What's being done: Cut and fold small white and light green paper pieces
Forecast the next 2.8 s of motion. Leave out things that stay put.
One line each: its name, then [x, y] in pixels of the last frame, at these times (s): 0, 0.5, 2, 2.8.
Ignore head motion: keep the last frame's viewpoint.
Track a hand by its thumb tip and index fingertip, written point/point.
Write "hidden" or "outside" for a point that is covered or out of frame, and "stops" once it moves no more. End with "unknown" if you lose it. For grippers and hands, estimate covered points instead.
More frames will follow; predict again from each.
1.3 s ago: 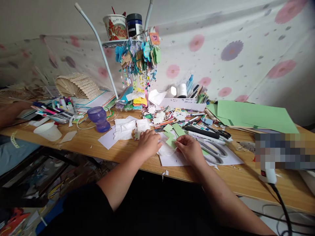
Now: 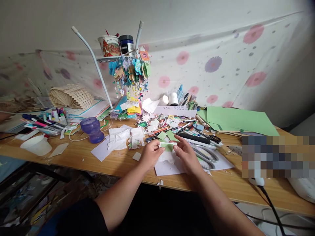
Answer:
small light green paper piece: [167, 147] [166, 151] [148, 137] [151, 140]
large grey-handled scissors: [203, 154] [203, 154] [196, 173] hidden
left hand: [167, 148]/[165, 147] [171, 154]/[167, 152] [150, 135]/[146, 139] [152, 139]/[148, 139]
right hand: [172, 146]/[173, 137] [171, 149]/[169, 141] [186, 179]/[184, 162] unknown

